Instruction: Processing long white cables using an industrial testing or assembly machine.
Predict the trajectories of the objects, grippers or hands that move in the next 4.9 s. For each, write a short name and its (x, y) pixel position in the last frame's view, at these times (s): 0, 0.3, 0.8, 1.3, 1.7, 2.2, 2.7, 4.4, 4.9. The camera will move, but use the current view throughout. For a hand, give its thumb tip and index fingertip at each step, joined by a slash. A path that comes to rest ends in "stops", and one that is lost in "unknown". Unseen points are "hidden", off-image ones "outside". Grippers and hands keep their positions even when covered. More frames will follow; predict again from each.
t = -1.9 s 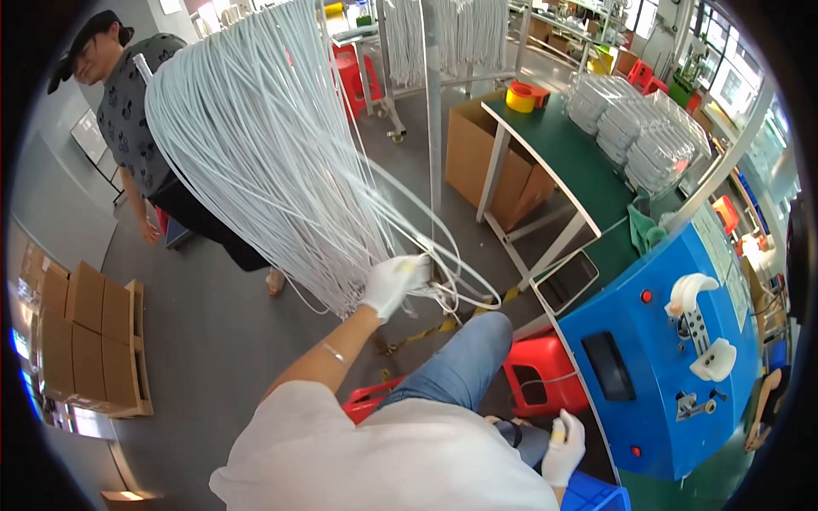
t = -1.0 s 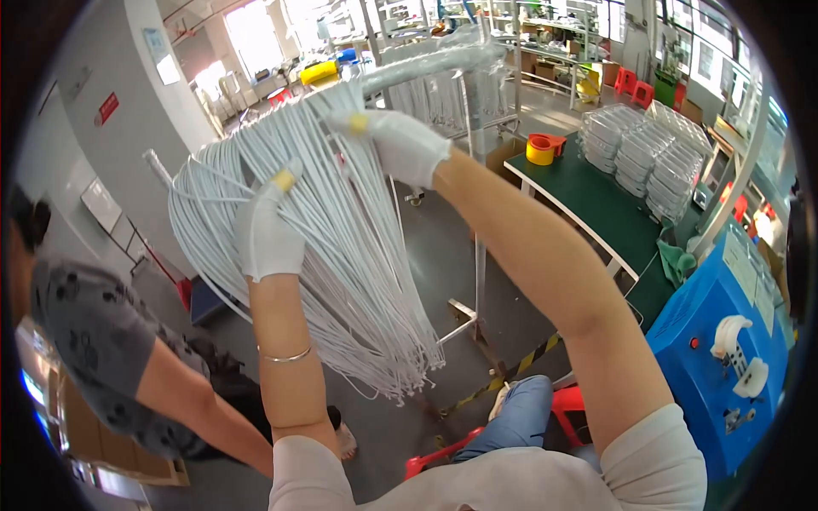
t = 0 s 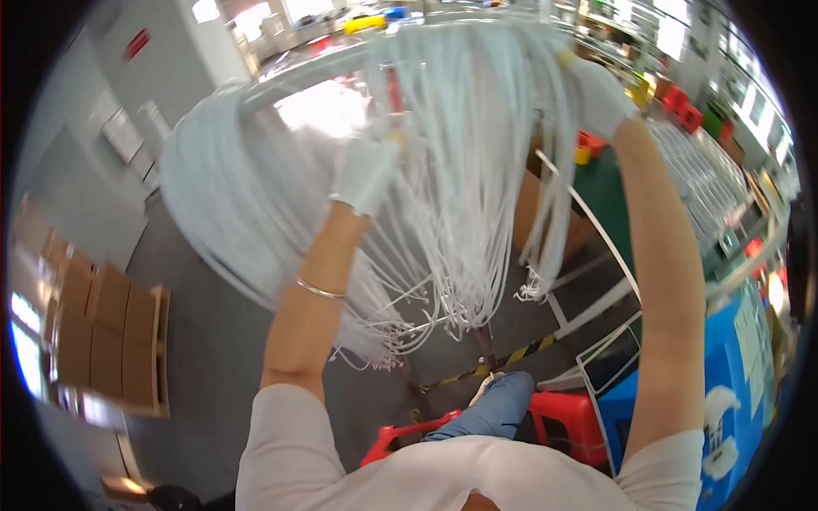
bunch of long white cables: (396, 179) (356, 192) (411, 187) (380, 187) (382, 179) (397, 173) (386, 191) (361, 274) (332, 282)
left hand: (404, 144)/(402, 128) (189, 245)/(182, 232) (296, 99)/(323, 44) (200, 158)/(211, 161) (226, 151)/(239, 155) (258, 146)/(275, 100) (349, 280)/(340, 262) (322, 384)/(322, 387) (323, 424)/(325, 420)
right hand: (550, 63)/(541, 63) (447, 50)/(447, 15) outside/(425, 23) (413, 18)/(410, 5) (358, 102)/(401, 92) (379, 84)/(366, 82) (389, 231)/(397, 225) (466, 349)/(468, 354) (508, 326)/(506, 324)

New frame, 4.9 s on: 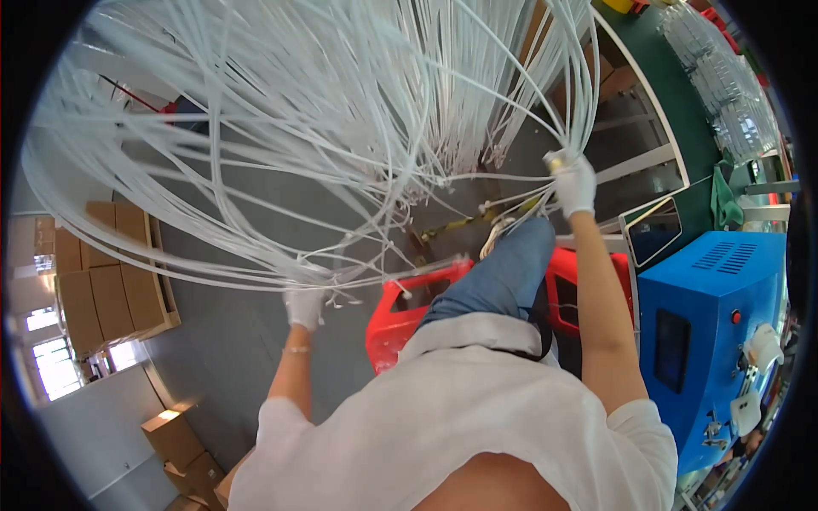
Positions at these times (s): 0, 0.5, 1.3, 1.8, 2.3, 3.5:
bunch of long white cables: (320, 109) (308, 91) (320, 60) (341, 70) (313, 43) (340, 33)
left hand: (321, 286)/(324, 280) (336, 292)/(311, 272) (414, 254)/(412, 249) (377, 232)/(384, 230) (392, 244)/(386, 240) (433, 157)/(426, 150)
right hand: (542, 162)/(540, 160) (504, 214)/(524, 183) (576, 309)/(577, 300) (559, 343)/(560, 335) (531, 395)/(535, 384) (545, 390)/(545, 377)

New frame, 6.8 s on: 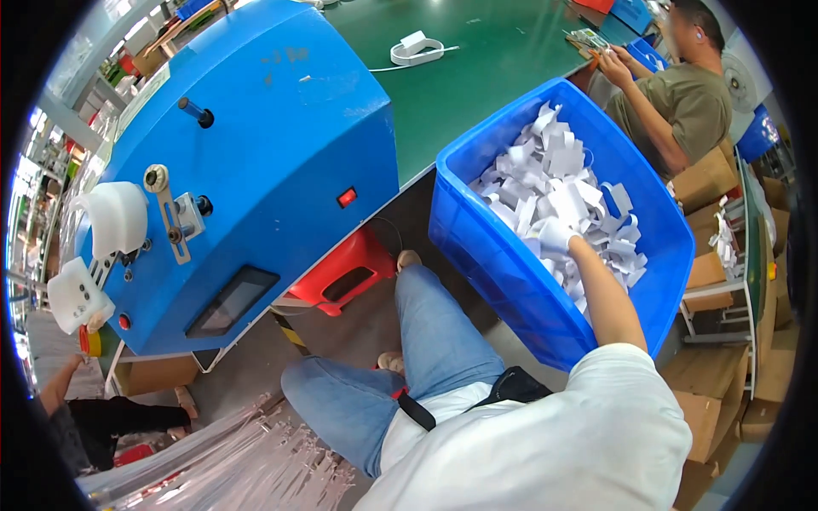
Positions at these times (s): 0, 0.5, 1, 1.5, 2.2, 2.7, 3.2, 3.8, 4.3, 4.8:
white paper cable sleeve: hidden (561, 151) (515, 171) (105, 302) (76, 273) (84, 252) (97, 257) (86, 255) (85, 263) (85, 263)
right hand: (544, 225)/(545, 218) (555, 165)/(551, 153) (530, 136)/(521, 135) (91, 116)/(105, 140) (75, 194)/(87, 183) (103, 189)/(107, 169) (97, 200)/(115, 175) (94, 159)/(91, 123) (211, 309)/(203, 293) (316, 290)/(309, 285)

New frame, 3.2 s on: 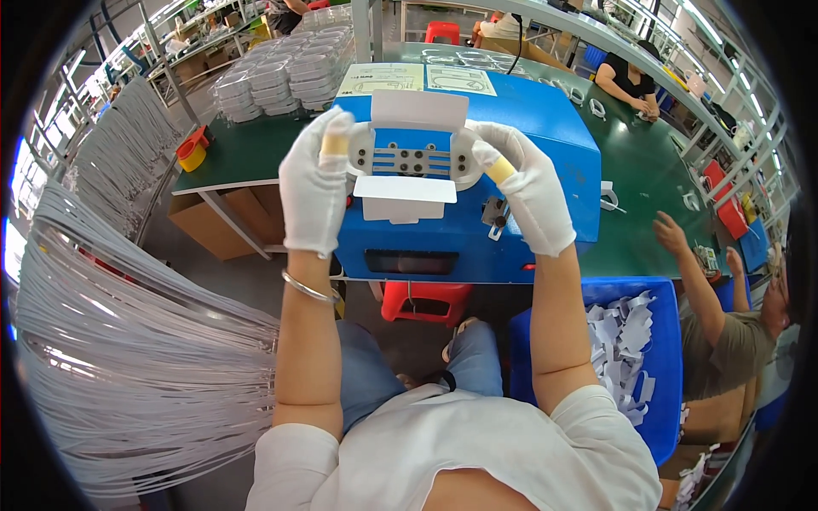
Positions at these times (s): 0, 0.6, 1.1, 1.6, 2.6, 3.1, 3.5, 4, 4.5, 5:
white paper cable sleeve: (412, 155) (431, 155) (418, 155) stops
long white cable: hidden hidden hidden hidden hidden (118, 304) (138, 329) (268, 294) (417, 349) (452, 311)
left hand: (342, 123)/(345, 119) (392, 236)/(386, 222) unknown
right hand: (475, 144)/(471, 135) (495, 125)/(497, 96) (471, 266)/(460, 251) (484, 301)/(476, 295) (454, 326)/(450, 321) (452, 339)/(449, 333) (427, 342)/(424, 334) (328, 342)/(319, 344) (625, 298)/(590, 283) (497, 305)/(487, 288)

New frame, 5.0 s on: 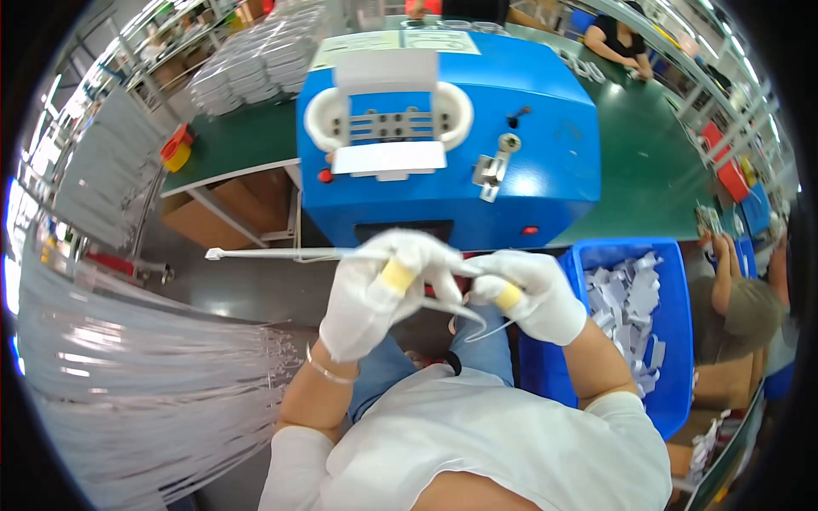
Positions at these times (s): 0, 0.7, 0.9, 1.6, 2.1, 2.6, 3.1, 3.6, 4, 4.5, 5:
long white cable: (441, 287) (518, 237) (518, 244) (584, 264) (615, 151) (575, 149) (526, 137) (451, 161) (447, 115) (376, 117) (390, 122)
left hand: (400, 246)/(426, 254) (306, 142)/(307, 148) (318, 143)/(316, 150) (233, 253)/(229, 231) (396, 348)/(403, 337) (440, 356)/(446, 344) (437, 352)/(443, 340) (460, 307)/(477, 274) (393, 45)/(419, 36) (306, 90)/(321, 82) (359, 90)/(360, 84)
right hand: (490, 276)/(478, 258) (604, 216)/(604, 227) (609, 212)/(607, 223) (613, 118)/(609, 123) (643, 160)/(639, 167) (627, 174)/(624, 187) (595, 164)/(593, 181) (554, 152)/(549, 171) (480, 35)/(478, 31) (443, 79)/(421, 67) (406, 59)/(405, 70)

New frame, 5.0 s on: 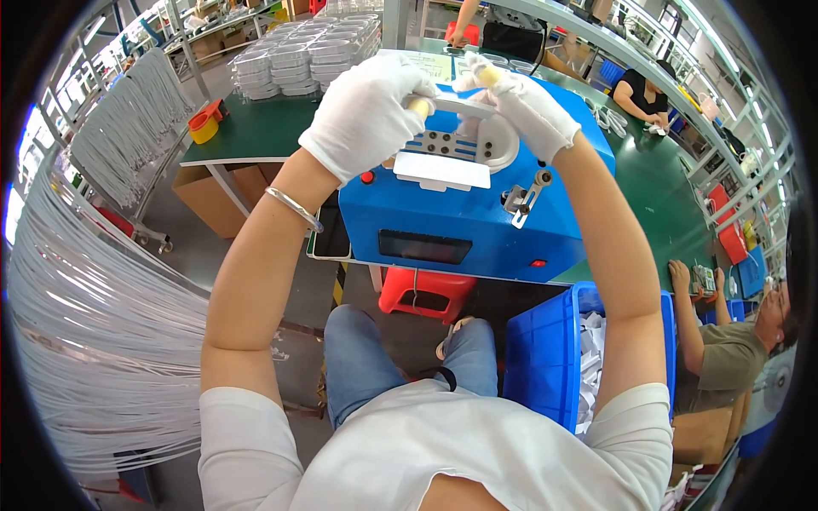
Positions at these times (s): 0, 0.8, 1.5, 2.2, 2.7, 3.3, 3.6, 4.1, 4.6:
white paper cable sleeve: (447, 138) (439, 141) (437, 138) (506, 131) (659, 257) stops
long white cable: (447, 138) (437, 142) (435, 138) (527, 157) (659, 257) stops
white paper cable sleeve: hidden hidden hidden hidden hidden hidden (635, 336) (565, 243) (443, 131)
left hand: (423, 104)/(424, 98) (417, 105)/(419, 87) (369, 135)/(367, 103) (494, 278)/(451, 122) (397, 308)/(399, 275) (422, 300)/(425, 271) (426, 297)/(435, 271) (532, 268)/(513, 245) (392, 93)/(387, 75)
right hand: (465, 86)/(460, 95) (468, 103)/(452, 92) (453, 93)/(448, 101) (552, 108)/(539, 101) (632, 286)/(634, 279) (594, 354)/(595, 349) (634, 341)/(638, 331) (568, 279)/(575, 245) (509, 128)/(503, 116)

